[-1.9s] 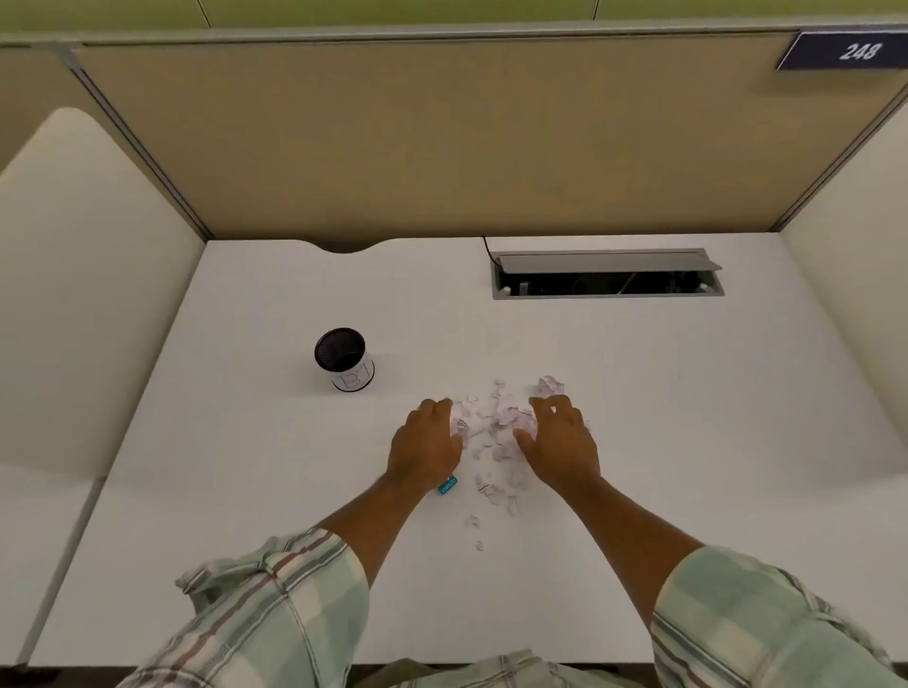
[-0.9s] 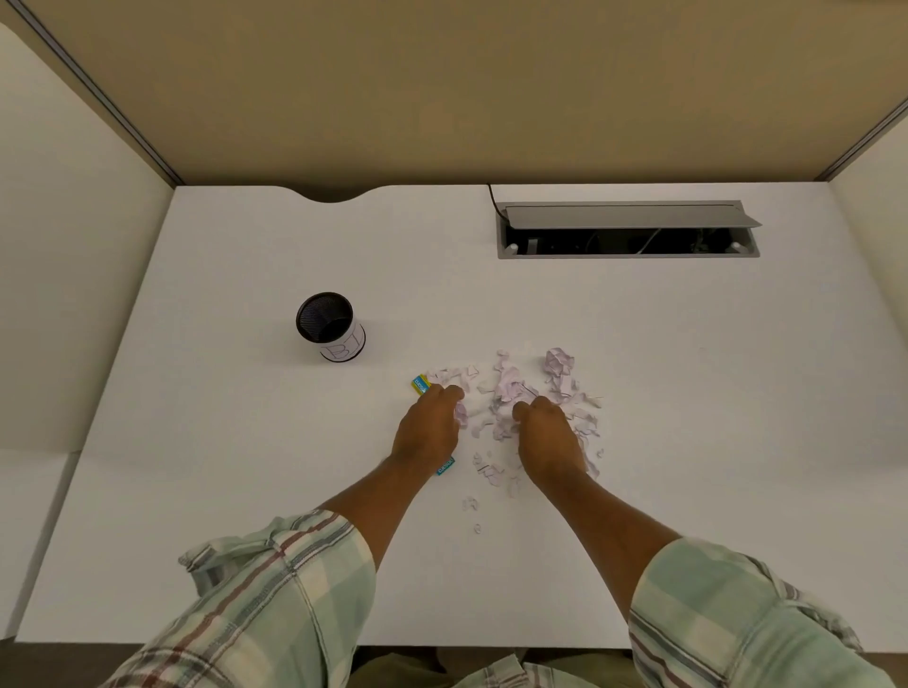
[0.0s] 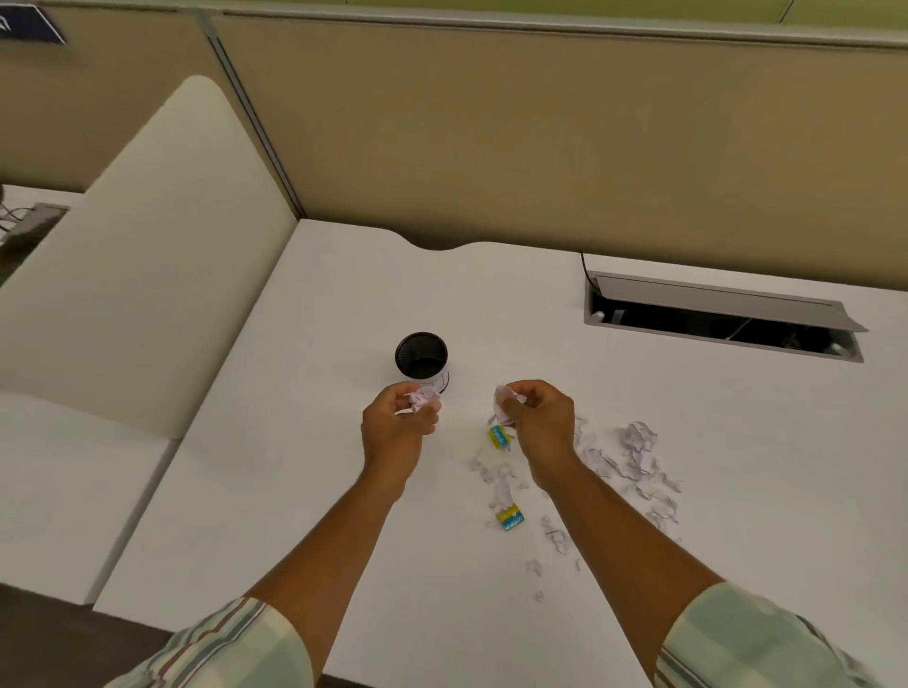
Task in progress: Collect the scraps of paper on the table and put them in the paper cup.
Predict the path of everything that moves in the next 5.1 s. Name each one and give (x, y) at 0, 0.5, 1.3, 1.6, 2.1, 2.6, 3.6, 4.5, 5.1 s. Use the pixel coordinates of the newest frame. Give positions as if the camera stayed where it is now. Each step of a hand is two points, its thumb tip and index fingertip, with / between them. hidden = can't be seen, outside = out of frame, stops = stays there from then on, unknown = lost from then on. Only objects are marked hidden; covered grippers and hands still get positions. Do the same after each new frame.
bunch of paper scraps: (423, 399) (398, 339) (424, 356) (424, 356) (424, 356) (424, 356) (424, 356) hidden hidden
bunch of paper scraps: (506, 400) (420, 344) hidden hidden hidden hidden hidden hidden hidden
bunch of paper scraps: hidden hidden hidden hidden (596, 457) (589, 471) (466, 377) (411, 347) (406, 354)
crumpled paper scraps: (638, 440) (638, 440) (638, 440) (628, 449) (609, 465) (597, 480) (538, 381) (429, 342) (421, 352)
left hand: (432, 401)/(419, 389) (409, 344)/(394, 327) (452, 378)/(446, 358) (529, 424)/(522, 391) (605, 491)/(608, 436) (588, 467)/(588, 461) (468, 380)/(470, 362) (411, 350)/(418, 357) (407, 359)/(406, 347)
right hand: (495, 389)/(499, 390) (423, 328)/(427, 336) (513, 373)/(513, 359) (623, 416)/(636, 396) (602, 485)/(631, 441) (615, 485)/(610, 482) (524, 379)/(531, 368) (421, 345)/(421, 340) (429, 353)/(428, 346)

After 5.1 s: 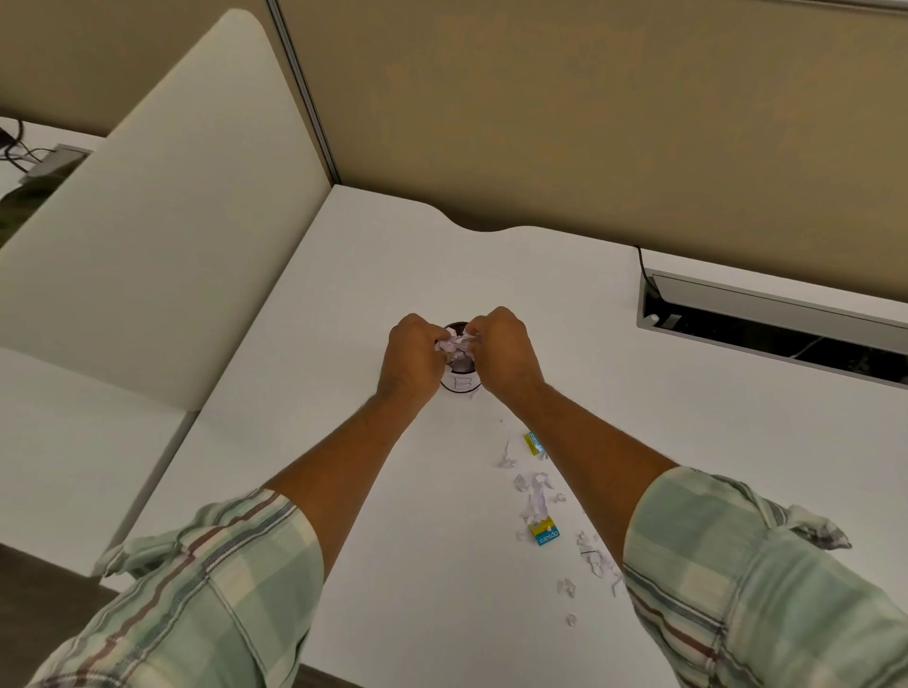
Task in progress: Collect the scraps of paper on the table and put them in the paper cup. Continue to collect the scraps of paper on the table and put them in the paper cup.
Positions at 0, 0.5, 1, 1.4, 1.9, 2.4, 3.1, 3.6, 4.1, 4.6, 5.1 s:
bunch of shredded paper: hidden hidden hidden (601, 553) (601, 553) (601, 553) (616, 522) (590, 509) (600, 474) (634, 476) (714, 499)
left hand: (449, 352)/(448, 338) (451, 358)/(447, 342) (457, 362)/(455, 357) (456, 361)/(453, 348) (491, 406)/(486, 385) (550, 498)/(531, 464) (565, 506)/(561, 485) (568, 481)/(566, 457) (546, 451)/(543, 426) (594, 453)/(585, 409) (661, 547)/(649, 481)
right hand: (475, 348)/(473, 340) (480, 345)/(476, 342) (473, 361)/(464, 356) (498, 330)/(481, 327) (584, 396)/(570, 387) (618, 511)/(590, 464) (649, 536)/(662, 521) (583, 531)/(601, 473) (585, 497)/(582, 477) (653, 464)/(646, 471) (720, 473)/(711, 487)

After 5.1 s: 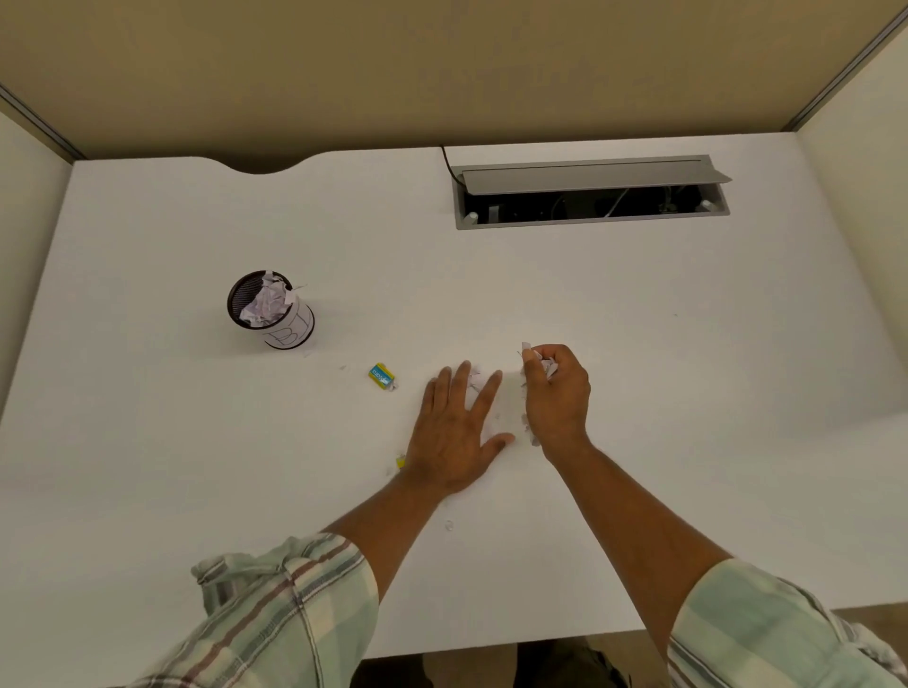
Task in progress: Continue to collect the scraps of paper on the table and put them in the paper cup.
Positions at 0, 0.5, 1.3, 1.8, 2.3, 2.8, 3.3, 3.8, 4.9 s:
bunch of shredded paper: (536, 372) (559, 393) (472, 369) (304, 283) (255, 261) (231, 284) (242, 293) (253, 301) (258, 293)
left hand: (508, 431)/(489, 376) (506, 400)/(489, 399) (397, 342)/(393, 373) (211, 238)/(233, 272) (198, 237)/(234, 256) (189, 289)/(205, 281) (212, 311)/(220, 292) (235, 304)/(236, 296) (233, 312)/(237, 297)
right hand: (532, 346)/(530, 361) (556, 353)/(554, 374) (458, 330)/(461, 352) (274, 245)/(282, 263) (241, 221)/(244, 233) (222, 264)/(230, 270) (232, 290)/(241, 290) (228, 287)/(235, 278) (242, 335)/(257, 329)

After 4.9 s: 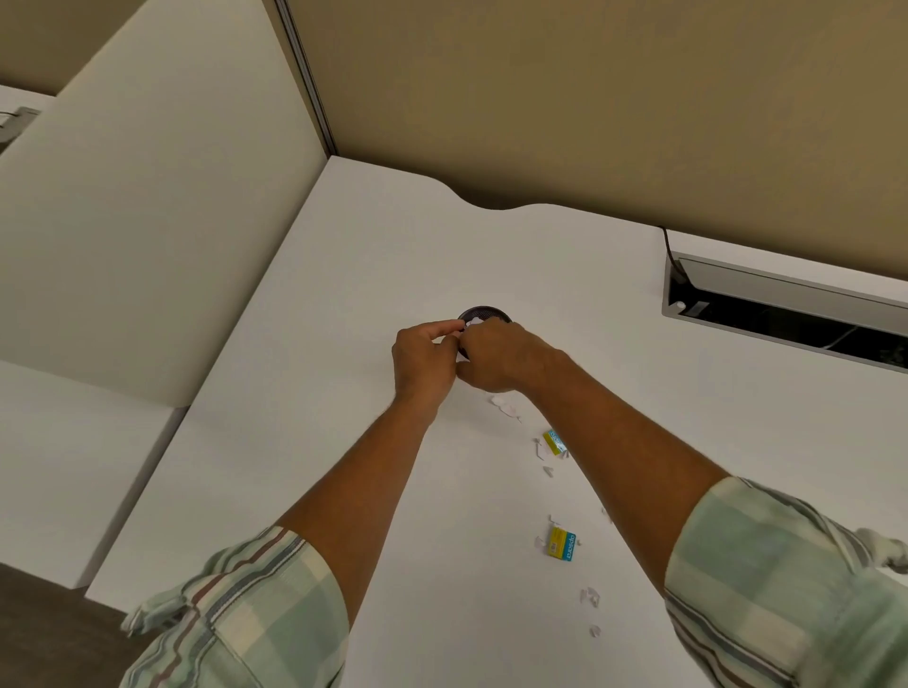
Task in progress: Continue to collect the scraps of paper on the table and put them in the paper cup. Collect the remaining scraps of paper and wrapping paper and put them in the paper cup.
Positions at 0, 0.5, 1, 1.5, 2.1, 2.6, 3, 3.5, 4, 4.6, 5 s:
bunch of shredded paper: (474, 323) (472, 332) (474, 333) (482, 345) stops
left hand: (455, 337)/(461, 324) (433, 338)/(434, 311) (433, 385)/(422, 346) (499, 374)/(451, 301) (499, 375)/(467, 320) (502, 381)/(467, 316) (475, 420)/(446, 371) (500, 483)/(503, 428) (527, 500)/(514, 454) (588, 519)/(578, 473) (581, 513)/(578, 497)
right hand: (458, 363)/(466, 359) (457, 389)/(468, 330) (450, 381)/(467, 335) (529, 362)/(527, 325) (487, 384)/(476, 346) (519, 357)/(498, 338) (532, 404)/(521, 364) (526, 488)/(515, 442) (674, 504)/(675, 471) (647, 559)/(652, 513) (747, 598)/(736, 593)

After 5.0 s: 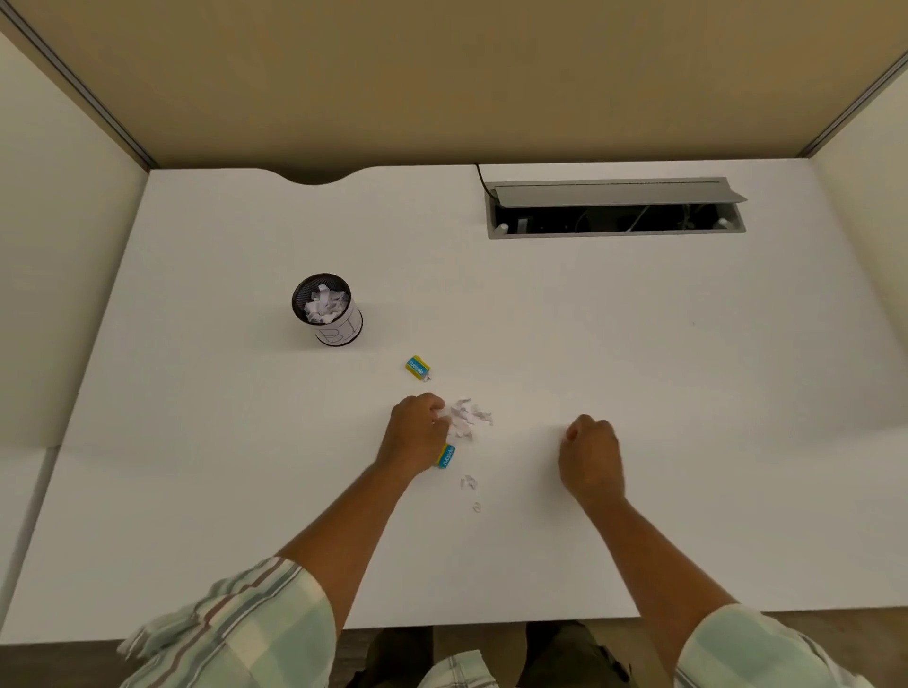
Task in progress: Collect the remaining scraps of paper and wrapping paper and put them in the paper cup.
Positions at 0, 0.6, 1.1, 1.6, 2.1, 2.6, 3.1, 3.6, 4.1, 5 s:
yellow and blue wrapper: (417, 367) (417, 367) (417, 367) (417, 367) (417, 367) (430, 369) (405, 379) (312, 295) hidden hidden
small paper scraps: (467, 417) (467, 417) (467, 417) (462, 401) (456, 394) (449, 387) (442, 379) (337, 287) (303, 295) hidden
left hand: (441, 417)/(440, 407) (416, 436)/(410, 417) (431, 458)/(432, 436) (415, 429)/(415, 423) (387, 403)/(394, 387) (433, 383)/(429, 360) (409, 379)/(408, 368) (321, 307)/(304, 286) (309, 305)/(308, 304) (362, 368)/(356, 349)
right hand: (581, 439)/(576, 439) (494, 477)/(496, 467) (476, 455)/(473, 461) (453, 419)/(477, 399) (439, 435)/(430, 418) (450, 436)/(447, 417) (460, 386)/(450, 386) (360, 292)/(348, 294) (323, 293)/(324, 296) (427, 325)/(417, 327)

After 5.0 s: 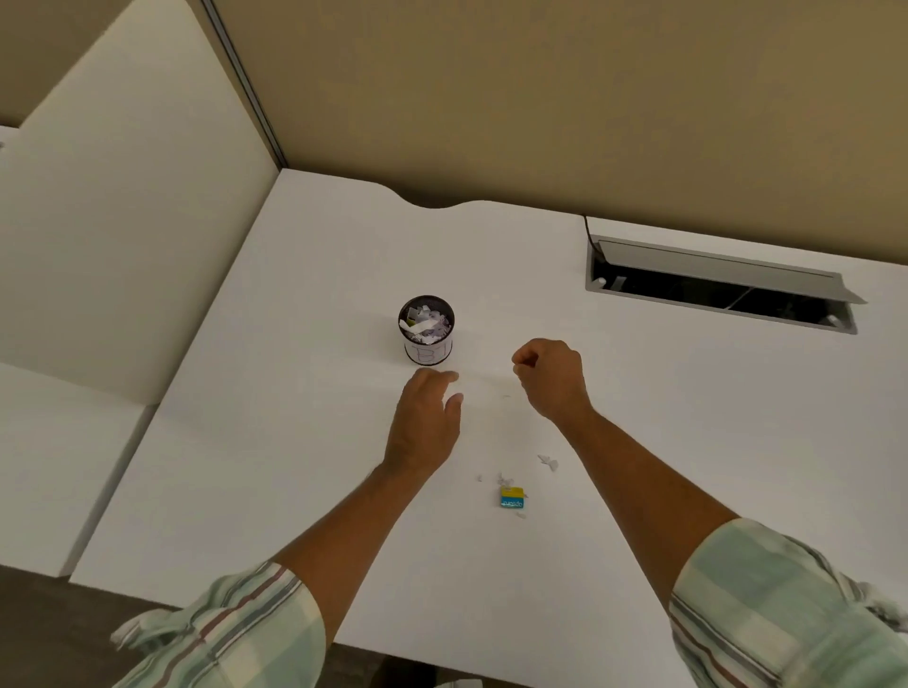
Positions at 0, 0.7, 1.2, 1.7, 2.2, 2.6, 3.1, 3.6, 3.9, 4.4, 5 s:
yellow and blue wrapper: (512, 498) (512, 498) (512, 498) (512, 498) (512, 498) (512, 498) (512, 498) (512, 498) (512, 498) (500, 500) (473, 477)
left hand: (457, 396)/(453, 377) (484, 477)/(489, 472) (453, 466)/(464, 455) (474, 476)/(469, 451) (468, 456)/(472, 459) (412, 339)/(413, 336) (424, 320)/(420, 313) (414, 347)/(408, 327) (483, 451)/(469, 429) (509, 507)/(503, 480) (484, 486)/(477, 481)
right hand: (526, 368)/(515, 367) (522, 491)/(525, 487) (499, 485)/(494, 477) (509, 453)/(498, 449) (465, 332)/(457, 330) (458, 316)/(440, 316) (458, 316)/(444, 316) (500, 319)/(492, 315) (522, 386)/(513, 384) (525, 407)/(522, 414) (540, 483)/(539, 481)

